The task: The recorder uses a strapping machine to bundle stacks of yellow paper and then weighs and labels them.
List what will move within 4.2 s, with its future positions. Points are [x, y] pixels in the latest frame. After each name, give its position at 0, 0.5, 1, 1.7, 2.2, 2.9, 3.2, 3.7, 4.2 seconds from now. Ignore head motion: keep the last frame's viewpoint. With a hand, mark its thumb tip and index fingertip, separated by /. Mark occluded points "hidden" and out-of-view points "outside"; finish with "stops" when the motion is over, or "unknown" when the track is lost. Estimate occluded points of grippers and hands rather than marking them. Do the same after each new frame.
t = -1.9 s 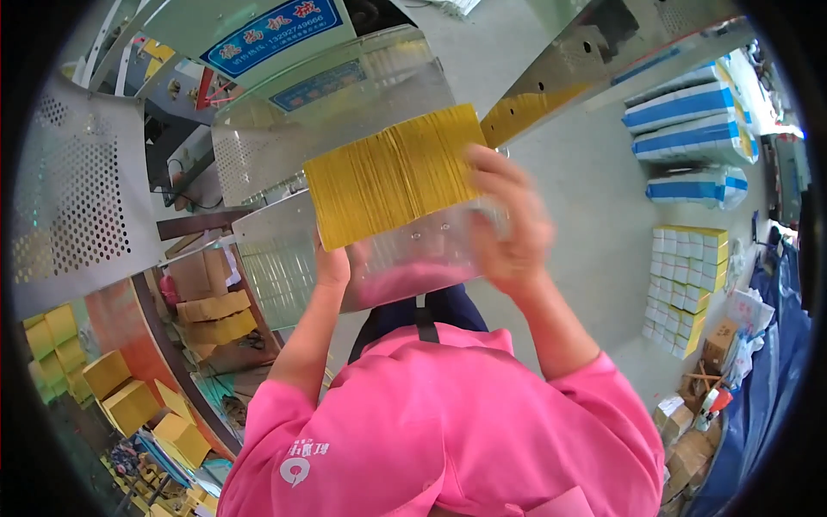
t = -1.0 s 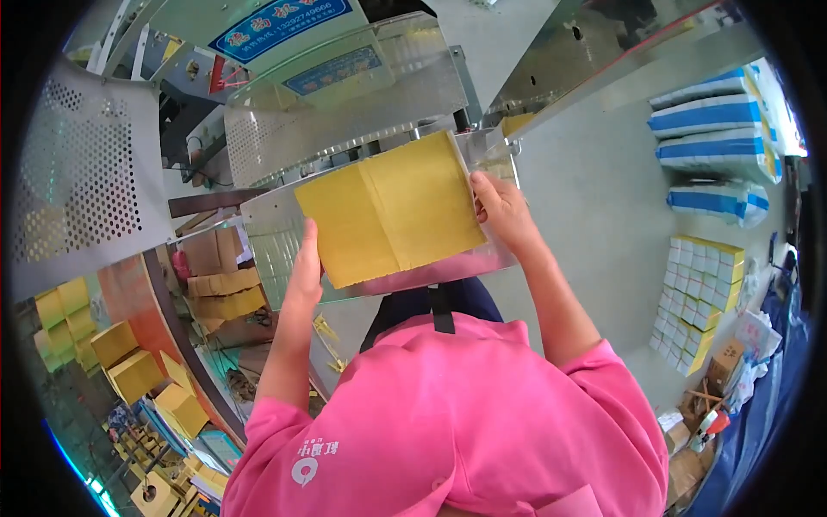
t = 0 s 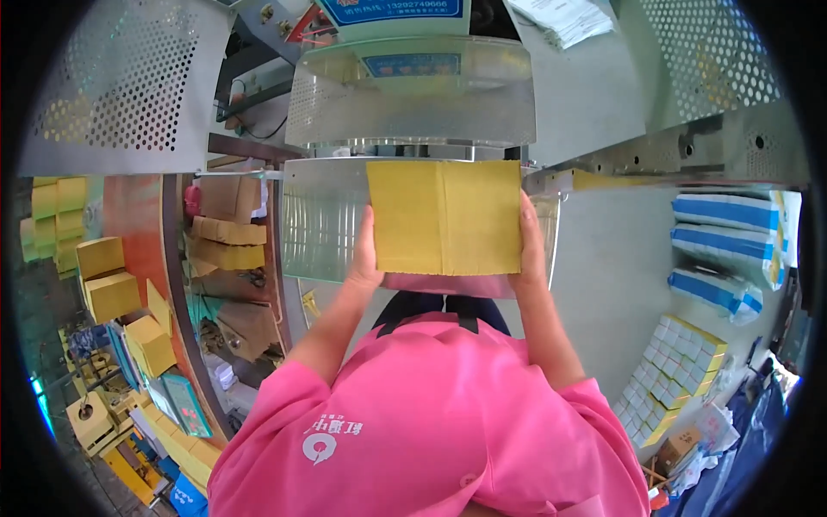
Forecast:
stack of yellow paper: [446, 217] [457, 153] [452, 153] [459, 149] [451, 147] [447, 197] [446, 199] [450, 197] [416, 211]
left hand: [366, 207]/[393, 197] [391, 139]/[408, 126] [396, 145]/[406, 131] [406, 141]/[415, 134] [398, 140]/[413, 132] [383, 188]/[380, 176] [379, 185]/[378, 182] [364, 184]/[385, 177] [414, 231]/[440, 232]
right hand: [528, 208]/[516, 187] [531, 154]/[520, 139] [527, 151]/[513, 134] [531, 151]/[516, 147] [519, 154]/[509, 143] [526, 202]/[525, 194] [521, 205]/[522, 203] [533, 217]/[524, 197] [505, 205]/[497, 184]

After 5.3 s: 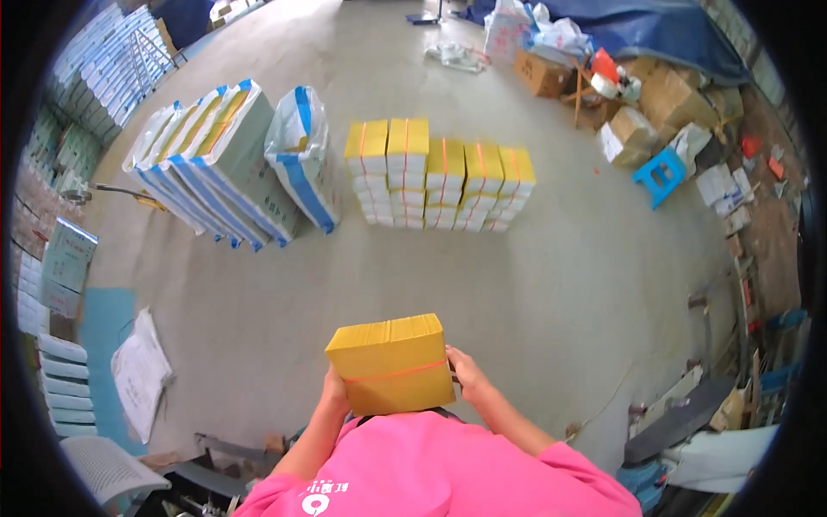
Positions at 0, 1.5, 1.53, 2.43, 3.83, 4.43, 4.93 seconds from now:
stack of yellow paper: [392, 366] [457, 160] [456, 158] hidden hidden hidden hidden
left hand: [334, 354]/[353, 352] [438, 175]/[443, 182] [438, 175]/[442, 184] [454, 461]/[451, 457] unknown
right hand: [445, 349]/[433, 354] [446, 134]/[450, 141] [449, 130]/[452, 135] [388, 327]/[392, 327] outside unknown

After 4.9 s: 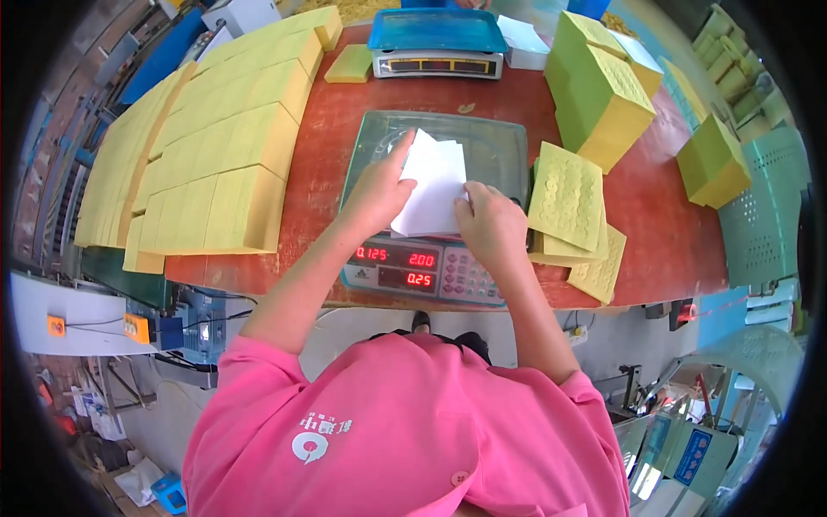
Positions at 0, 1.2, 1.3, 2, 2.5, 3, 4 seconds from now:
white paper sheet: [423, 178] [416, 183] [401, 179] [560, 73] [572, 62] [577, 55] [590, 69]
white paper sheet: [447, 185] [445, 181] [437, 181] [652, 229] [633, 217] [631, 218] [638, 203]
left hand: [408, 182]/[409, 133] [415, 186]/[419, 180] [402, 183]/[410, 169] [543, 48]/[543, 42] [565, 53]/[553, 39] [569, 47]/[558, 37] [578, 58]/[583, 52]
right hand: [463, 200]/[471, 193] [451, 181]/[454, 182] [448, 182]/[453, 184] [662, 241]/[662, 238] [646, 229]/[650, 217] [643, 229]/[646, 216] [644, 192]/[641, 187]

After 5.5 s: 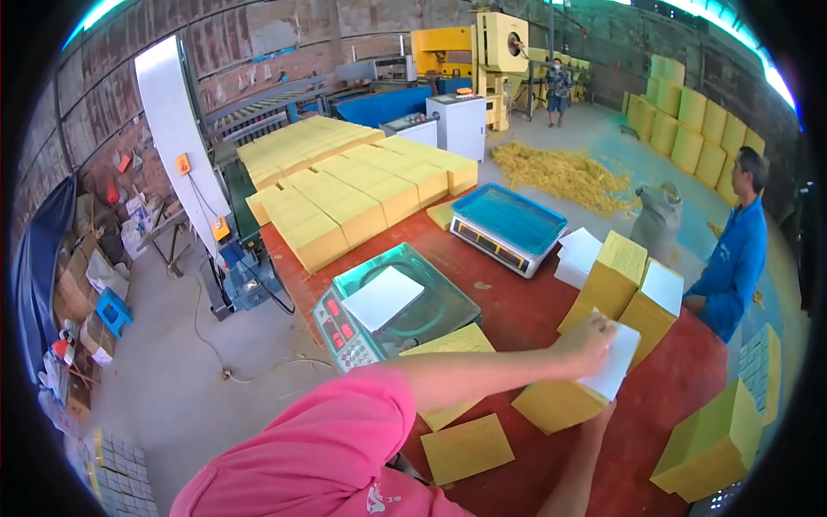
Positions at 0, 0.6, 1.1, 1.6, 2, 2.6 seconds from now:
stack of yellow paper: [569, 388] [571, 432] stops
white paper sheet: [610, 359] [617, 410] [612, 403] stops
left hand: [601, 350]/[607, 333] [613, 405]/[621, 389] [611, 404]/[620, 389] [611, 403]/[619, 387] [611, 402]/[620, 386] [614, 402]/[625, 384]
right hand: [599, 382]/[598, 373] [609, 417]/[609, 405] [610, 422]/[610, 412] [608, 422]/[607, 413] [610, 422]/[610, 411] [612, 423]/[614, 409]

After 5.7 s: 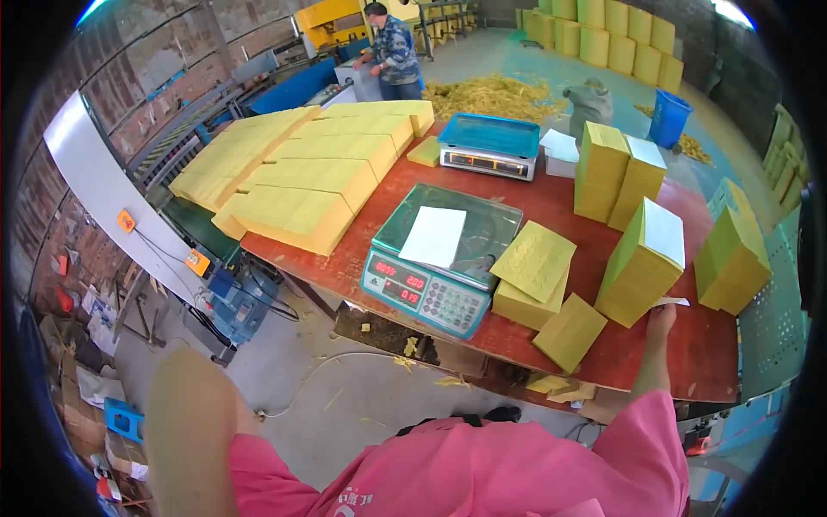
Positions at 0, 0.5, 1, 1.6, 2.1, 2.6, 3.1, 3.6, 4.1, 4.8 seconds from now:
stack of yellow paper: [641, 265] [641, 265] [641, 265] [643, 264] [642, 262] [640, 261] [635, 275] [657, 387] [655, 362] [592, 515]
white paper sheet: [663, 233] [663, 233] [663, 233] [654, 235] [652, 231] [653, 233] [652, 245] [694, 357] [688, 337] [620, 465]
white paper sheet: [672, 301] [669, 312] [664, 305] [665, 305] [664, 306] [663, 305] [652, 287] [637, 360] [603, 442] outside
right hand: [667, 297]/[663, 290] [673, 303]/[665, 295] [666, 303]/[663, 302] [667, 302]/[664, 302] [661, 305]/[659, 303] [660, 303]/[657, 298] [653, 270]/[648, 269] [669, 328]/[665, 316] [615, 433]/[615, 425] outside

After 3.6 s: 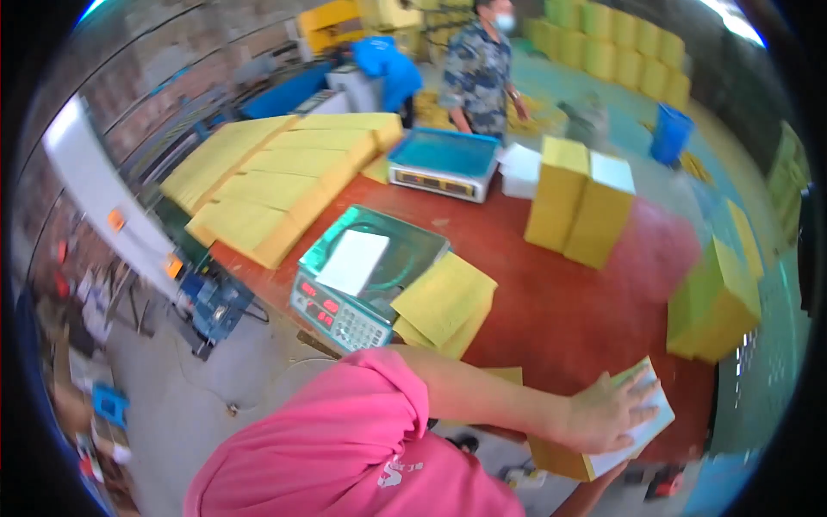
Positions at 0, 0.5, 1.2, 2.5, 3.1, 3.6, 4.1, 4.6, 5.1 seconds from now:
stack of yellow paper: [594, 433] [591, 407] outside outside outside outside outside outside outside
white paper sheet: [629, 417] [627, 390] [536, 514] hidden hidden hidden hidden hidden hidden
white paper sheet: [574, 400] [526, 484] outside outside outside outside hidden hidden hidden
left hand: [627, 431]/[653, 398] [629, 397]/[648, 382] outside/[549, 516] outside outside outside outside outside outside
right hand: [623, 363]/[621, 347] [541, 476]/[541, 468] outside outside outside outside outside outside unknown

